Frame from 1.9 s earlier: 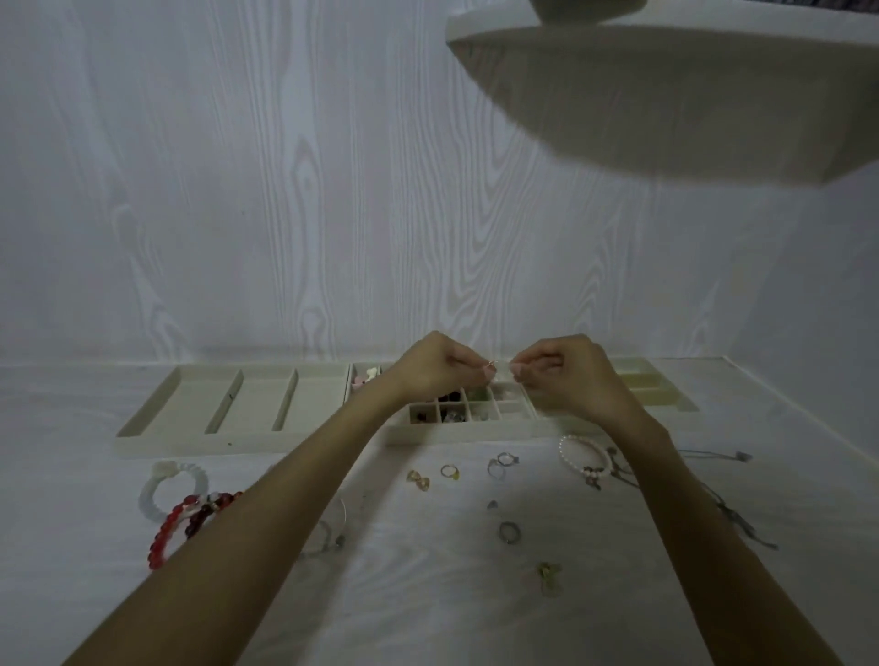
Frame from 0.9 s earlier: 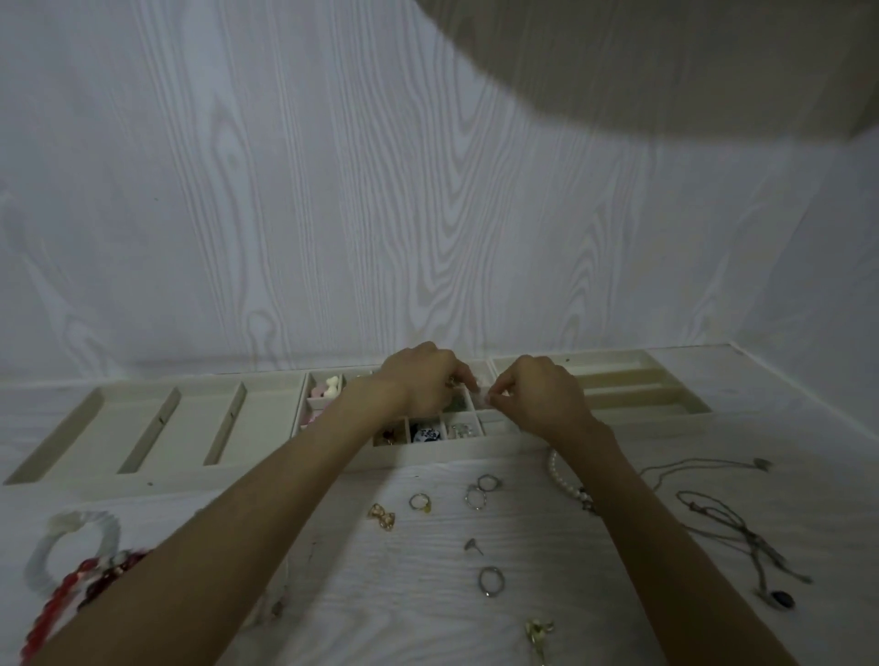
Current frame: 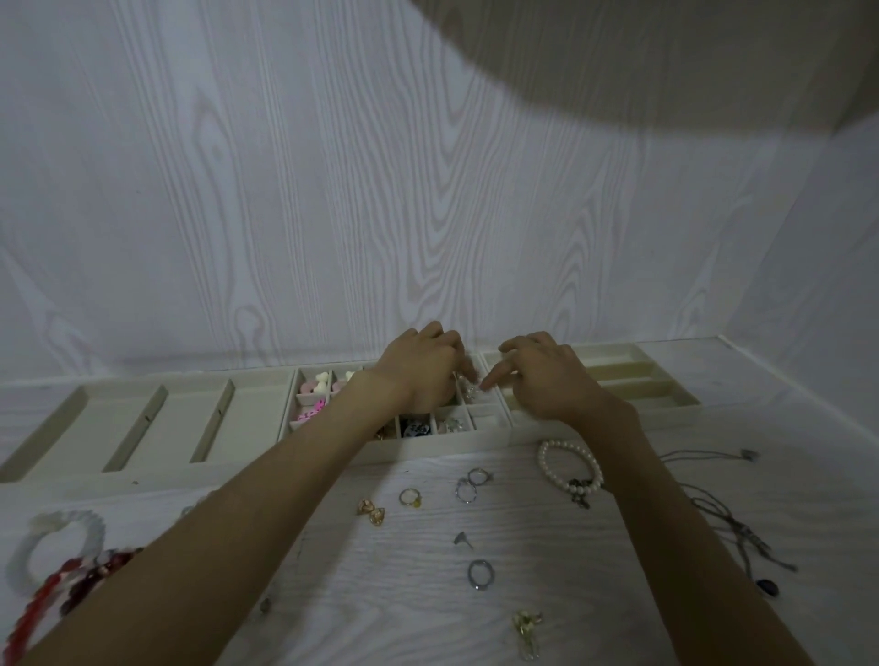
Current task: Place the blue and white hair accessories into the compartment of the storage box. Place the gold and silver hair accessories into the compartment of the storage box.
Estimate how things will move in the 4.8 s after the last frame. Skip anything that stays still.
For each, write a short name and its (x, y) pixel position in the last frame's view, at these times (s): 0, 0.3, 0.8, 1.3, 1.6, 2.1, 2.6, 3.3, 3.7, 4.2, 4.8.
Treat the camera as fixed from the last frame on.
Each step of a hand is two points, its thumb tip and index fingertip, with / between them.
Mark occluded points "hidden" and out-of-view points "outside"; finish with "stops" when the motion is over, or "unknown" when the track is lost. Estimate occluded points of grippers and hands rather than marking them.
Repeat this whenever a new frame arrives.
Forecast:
gold triangular earring: (367, 508) (367, 508) (367, 508) (367, 508) (364, 508) (316, 434) (332, 418) (334, 438) stops
gold triangular earring: (378, 516) (378, 516) (378, 516) (378, 516) (378, 516) (378, 516) (378, 516) (367, 504) (347, 471) (334, 453) (351, 383)
left hand: (454, 372)/(480, 366) (461, 388)/(484, 380) (449, 380)/(470, 364) (344, 496)/(369, 467) (335, 488)/(355, 468) (295, 442)/(318, 430) (332, 413)/(332, 408) (337, 400)/(338, 398) (280, 423)/(309, 428) (324, 457)/(329, 441) (348, 418)/(354, 408)
right hand: (514, 378)/(475, 381) (521, 381)/(476, 393) (517, 346)/(492, 353) (376, 522)/(371, 499) (353, 510)/(360, 498) (310, 434)/(300, 444) (390, 428)/(384, 427) (354, 507)/(357, 484) (341, 462)/(346, 480) (332, 438)/(325, 439) (342, 381)/(351, 380)

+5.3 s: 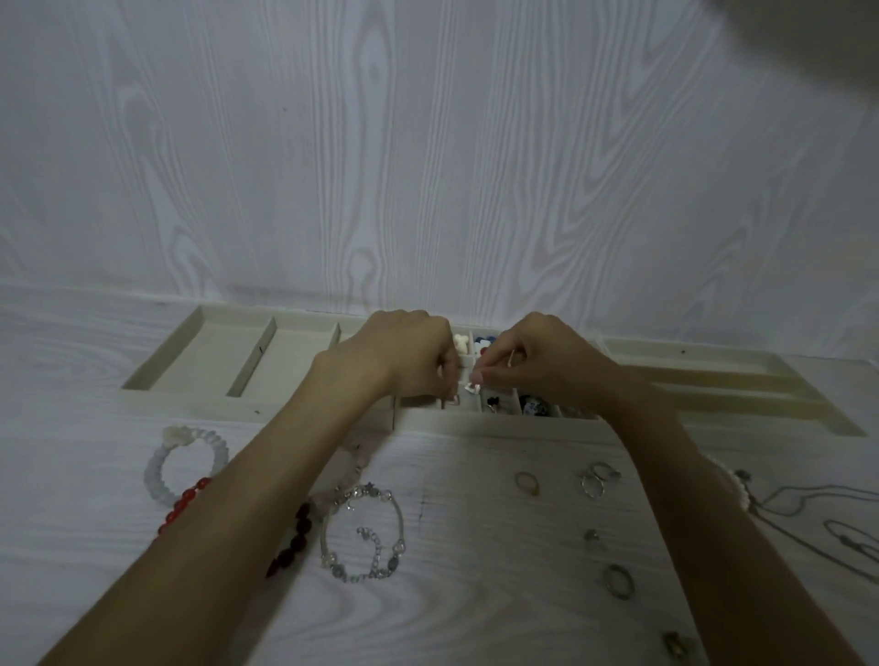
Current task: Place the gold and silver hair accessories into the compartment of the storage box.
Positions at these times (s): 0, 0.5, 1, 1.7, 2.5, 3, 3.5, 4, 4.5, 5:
gold triangular earring: (472, 386) (464, 399) stops
small silver stud earring: (592, 537) (592, 537) (592, 537) (592, 537) (592, 537) (592, 537) (591, 537) (557, 516) (434, 342) (452, 337)
left hand: (458, 385)/(459, 382) (457, 381)/(459, 379) (451, 377)/(464, 391) (443, 356)/(459, 374) (271, 456)/(301, 463) (425, 512)/(457, 508) (610, 534)/(618, 505) (562, 520)/(553, 522) (436, 339)/(433, 340) (450, 337)/(455, 344)
right hand: (468, 376)/(470, 378) (457, 388)/(449, 385) (494, 371)/(458, 399) (508, 346)/(468, 370) (583, 474)/(542, 484) (631, 488)/(584, 419) outside/(638, 580) (636, 559)/(610, 525) (443, 351)/(430, 340) (452, 341)/(447, 332)

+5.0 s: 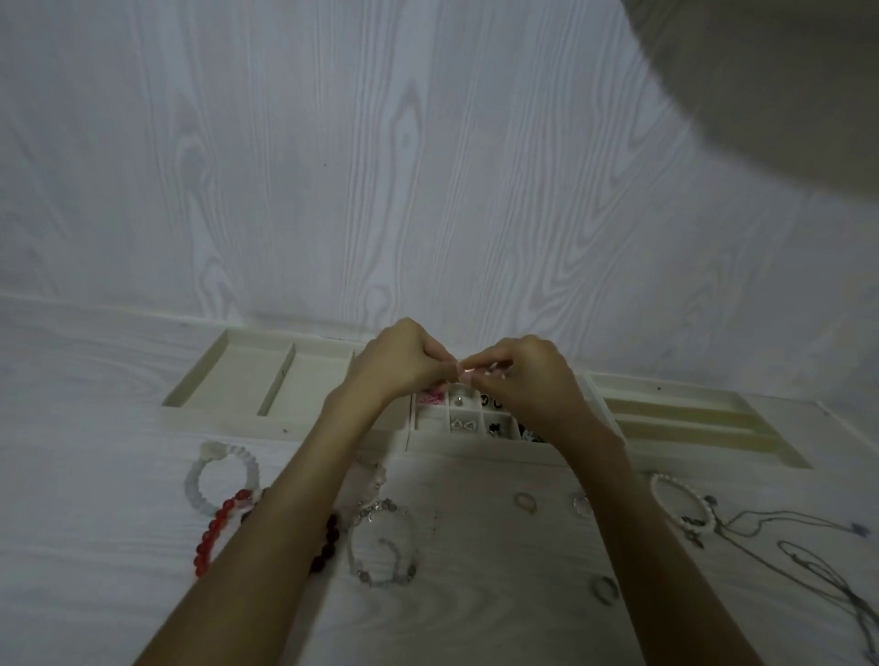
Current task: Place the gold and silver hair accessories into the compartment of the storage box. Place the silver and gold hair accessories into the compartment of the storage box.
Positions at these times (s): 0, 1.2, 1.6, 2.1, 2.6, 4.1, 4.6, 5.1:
small silver stud earring: (461, 369) (491, 373) (464, 397) stops
gold dangling earring: (651, 623) (651, 623) (651, 623) (651, 623) (651, 623) (654, 597) (642, 578) (645, 574)
gold dangling earring: (656, 628) (656, 628) (656, 628) (656, 628) (656, 628) (655, 602) (624, 579) (629, 587)
left hand: (460, 370)/(464, 376) (425, 348)/(438, 340) (431, 431)/(425, 356) (431, 431)/(423, 364) (430, 433)/(423, 364) (564, 574)/(579, 541) (645, 601)/(644, 558) (634, 561)/(644, 568)
right hand: (462, 373)/(457, 365) (484, 367)/(488, 369) (463, 385)/(463, 387) (466, 383)/(471, 382) (495, 373)/(466, 400) (657, 598)/(649, 582) (649, 567)/(651, 586) (645, 578)/(618, 561)

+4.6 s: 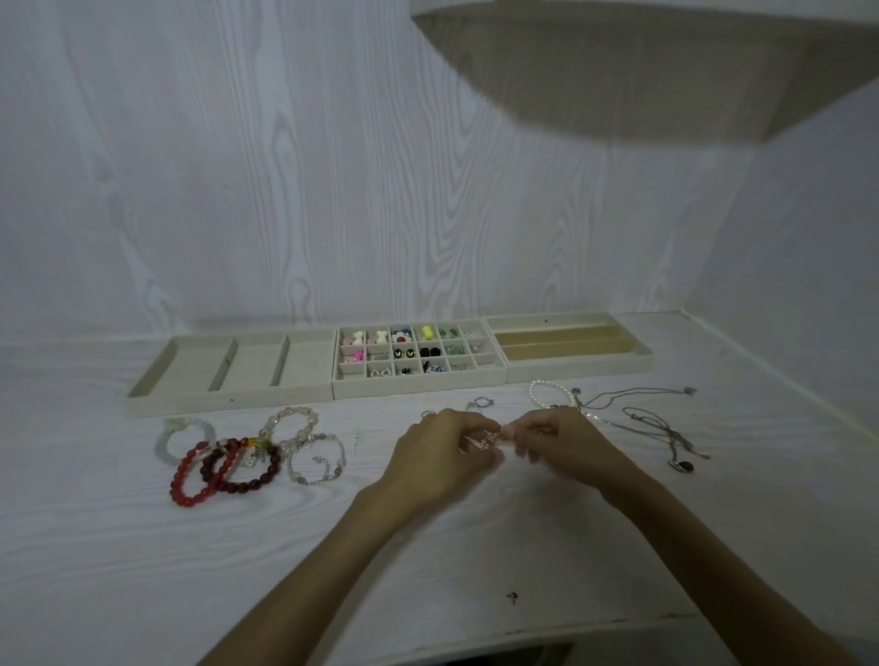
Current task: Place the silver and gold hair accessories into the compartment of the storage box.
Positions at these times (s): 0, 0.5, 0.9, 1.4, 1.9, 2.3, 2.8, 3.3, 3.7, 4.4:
gold dangling earring: (496, 437) (485, 426) (480, 417) (464, 410) (450, 409) (440, 414) (496, 349) (486, 355) (478, 348) (480, 361)
gold dangling earring: (488, 442) (480, 440) (457, 448) (431, 458) stops
left hand: (501, 452)/(505, 428) (482, 422)/(489, 426) (445, 439)/(454, 437) (459, 411)/(463, 409) (451, 407)/(450, 412) (437, 405)/(443, 412) (421, 359)/(433, 353) (392, 364)/(413, 355) (410, 353)/(423, 348) (398, 373)/(415, 363)
right hand: (502, 429)/(502, 440) (484, 428)/(475, 427) (483, 416)/(473, 425) (462, 406)/(460, 418) (460, 406)/(451, 393) (438, 414)/(437, 408) (502, 346)/(496, 343) (491, 353)/(485, 351) (481, 343)/(477, 346) (477, 360)/(473, 360)

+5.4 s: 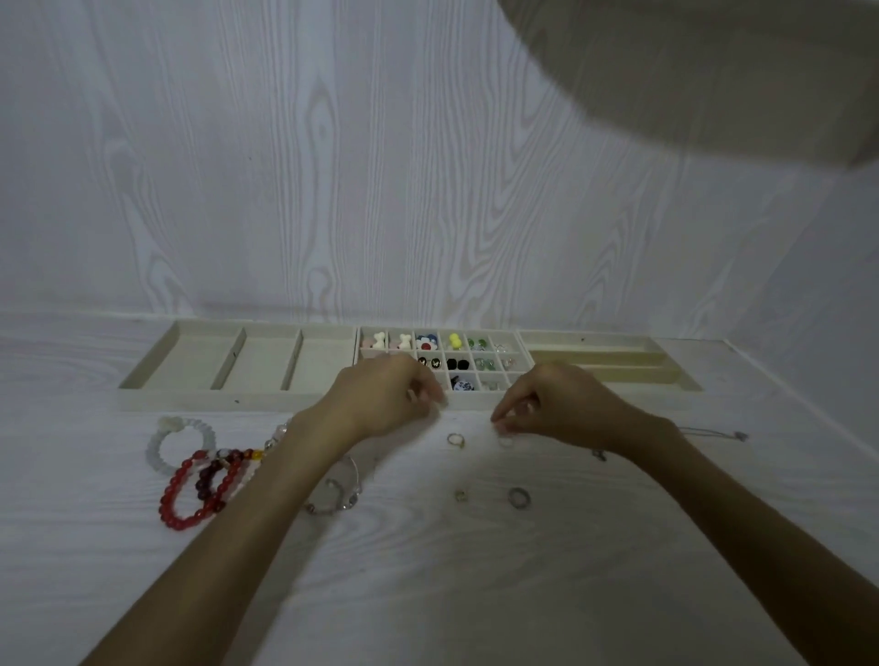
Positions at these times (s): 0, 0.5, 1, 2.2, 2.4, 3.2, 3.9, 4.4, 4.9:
gold dangling earring: (461, 496) (457, 492) (491, 446) (533, 385) (546, 364) (521, 379) (521, 385) stops
left hand: (429, 401)/(446, 400) (451, 506)/(459, 493) (487, 443)/(494, 445) (532, 382)/(508, 406) (544, 364)/(541, 381) (507, 360)/(510, 365) (506, 368)/(513, 374) (516, 376)/(523, 390) (513, 358)/(519, 377)
right hand: (492, 426)/(485, 416) (458, 499)/(449, 481) (487, 455)/(494, 440) (534, 384)/(528, 381) (552, 362)/(549, 361) (517, 371)/(512, 367) (523, 379)/(519, 372) (552, 359)/(516, 385) (563, 347)/(529, 369)

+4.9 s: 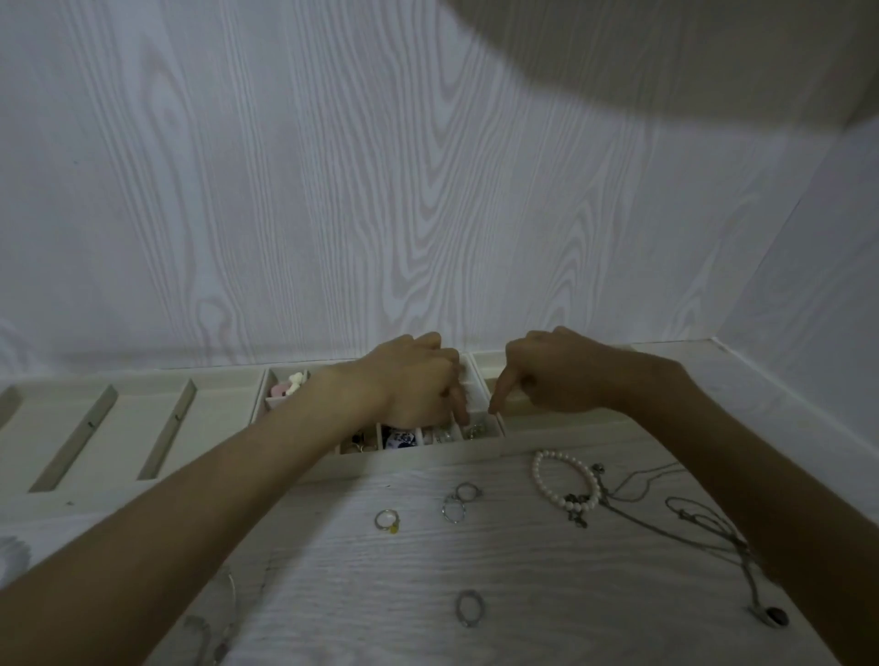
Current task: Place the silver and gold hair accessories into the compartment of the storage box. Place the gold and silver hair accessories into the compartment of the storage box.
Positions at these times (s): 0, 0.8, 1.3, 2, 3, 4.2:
dark silver ring: (470, 607) (470, 607) (470, 607) (470, 607) (454, 586) (272, 439)
gold ring: (387, 520) (387, 520) (387, 520) (387, 520) (379, 526) (163, 415)
left hand: (461, 397)/(473, 419) (463, 412)/(481, 422) (479, 421)/(483, 432) (407, 396)/(429, 399) (384, 527)/(389, 512) (159, 391)/(164, 393)
right hand: (524, 378)/(483, 407) (486, 402)/(480, 413) (496, 396)/(463, 420) (528, 415)/(499, 417) (443, 626)/(433, 590) (249, 420)/(259, 423)

